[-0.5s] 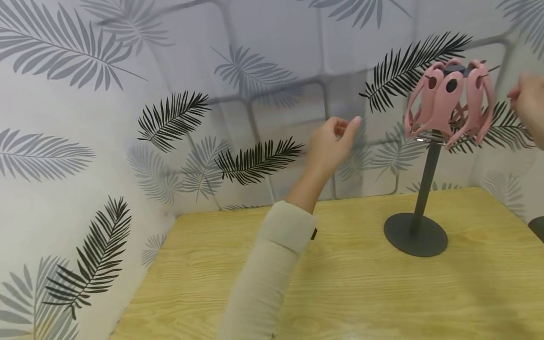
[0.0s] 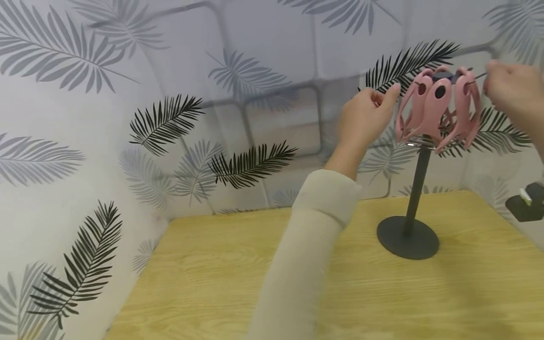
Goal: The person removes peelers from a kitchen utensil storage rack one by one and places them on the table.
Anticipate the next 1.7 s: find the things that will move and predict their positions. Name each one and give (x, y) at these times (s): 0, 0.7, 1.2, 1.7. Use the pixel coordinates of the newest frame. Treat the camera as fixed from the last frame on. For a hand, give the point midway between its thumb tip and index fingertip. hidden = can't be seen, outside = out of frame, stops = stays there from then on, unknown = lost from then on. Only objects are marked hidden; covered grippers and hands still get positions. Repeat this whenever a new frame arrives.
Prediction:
left hand: (382, 104) (409, 95) (410, 92) unknown

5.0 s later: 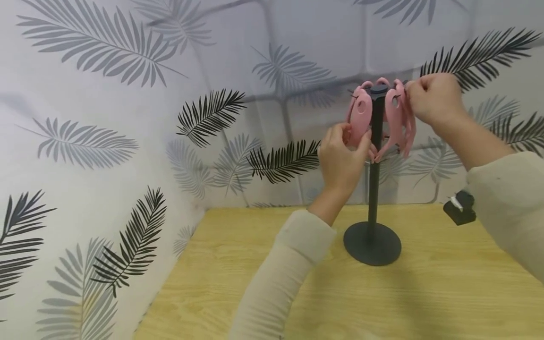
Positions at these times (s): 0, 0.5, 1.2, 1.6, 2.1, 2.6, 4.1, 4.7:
pink peeler: (360, 123) (322, 150) (283, 203) (273, 221) (270, 236) (270, 240) stops
left hand: (355, 134) (322, 157) (285, 204) (275, 221) (272, 232) (273, 237) stops
right hand: (400, 99) (404, 99) (403, 99) (403, 99) (403, 99) (405, 99) (388, 109) (391, 107)

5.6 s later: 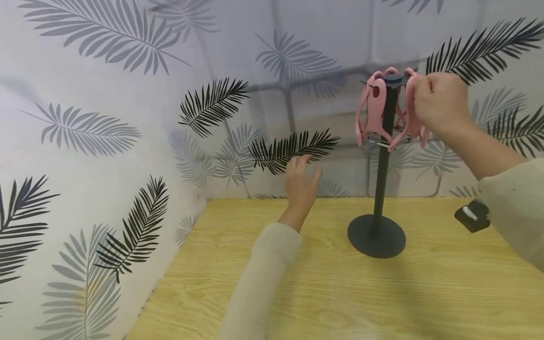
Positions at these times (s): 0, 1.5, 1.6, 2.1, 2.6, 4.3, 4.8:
black rotating utensil rack: (382, 165) (387, 166) (387, 166) (389, 165) (392, 164) (397, 162) (400, 162)
pink peeler: (375, 111) (380, 109) (379, 107) (380, 105) (357, 109) (304, 174) (298, 201)
left hand: (315, 161) (373, 116) (373, 115) (373, 113) (353, 114) (304, 175) (299, 198)
right hand: (410, 98) (416, 97) (416, 98) (421, 93) (428, 92) (435, 89) unknown

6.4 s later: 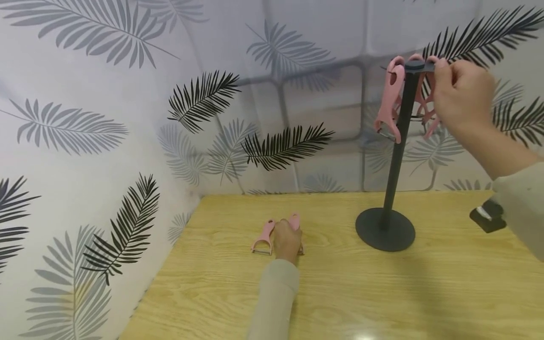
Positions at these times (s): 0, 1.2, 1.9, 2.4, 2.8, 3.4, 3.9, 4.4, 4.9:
pink peeler: (388, 100) (388, 100) (388, 100) (388, 100) (388, 100) (404, 98) (409, 97) (406, 92) (361, 120)
left hand: (295, 226) (294, 229) (290, 211) (312, 178) (356, 139) (391, 114) (397, 115) (389, 114) (354, 134)
right hand: (428, 82) (428, 82) (437, 77) (440, 76) (441, 78) (439, 78) (439, 80) (439, 79) (431, 80)

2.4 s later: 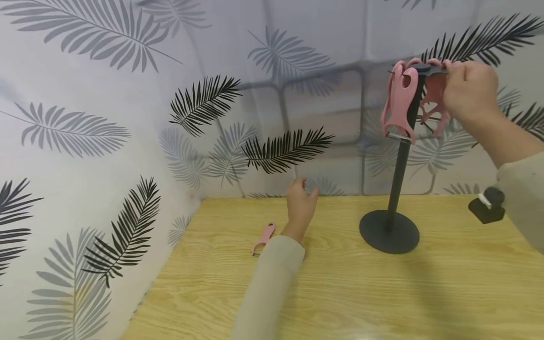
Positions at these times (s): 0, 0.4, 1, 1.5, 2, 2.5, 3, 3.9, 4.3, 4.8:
pink peeler: (400, 103) (400, 103) (402, 103) (406, 102) (401, 97) (360, 124) (330, 169) (324, 207) (325, 215) (326, 226)
left hand: (312, 181) (356, 142) (390, 117) (396, 119) (388, 118) (354, 138) (329, 176) (325, 209) (325, 216) (324, 226)
right hand: (438, 81) (439, 83) (438, 83) (437, 85) (437, 84) (429, 84) (417, 89) (420, 88) (427, 86) (434, 84)

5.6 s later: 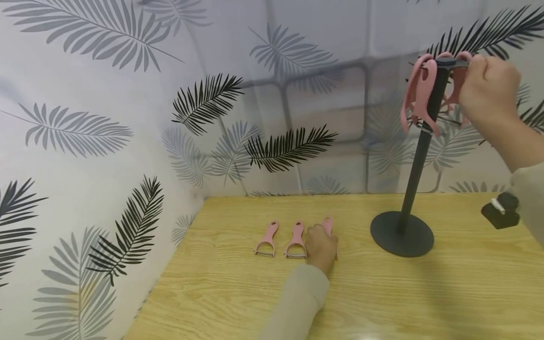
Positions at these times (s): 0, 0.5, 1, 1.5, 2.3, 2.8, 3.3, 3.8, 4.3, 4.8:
pink peeler: (423, 97) (423, 97) (423, 97) (423, 97) (423, 97) (423, 97) (461, 87) (458, 88) (462, 82) (424, 103)
left hand: (326, 232) (325, 235) (326, 235) (326, 232) (367, 155) (392, 129) (422, 107) (419, 105) (416, 103) (390, 119)
right hand: (457, 76) (461, 77) (464, 78) stops

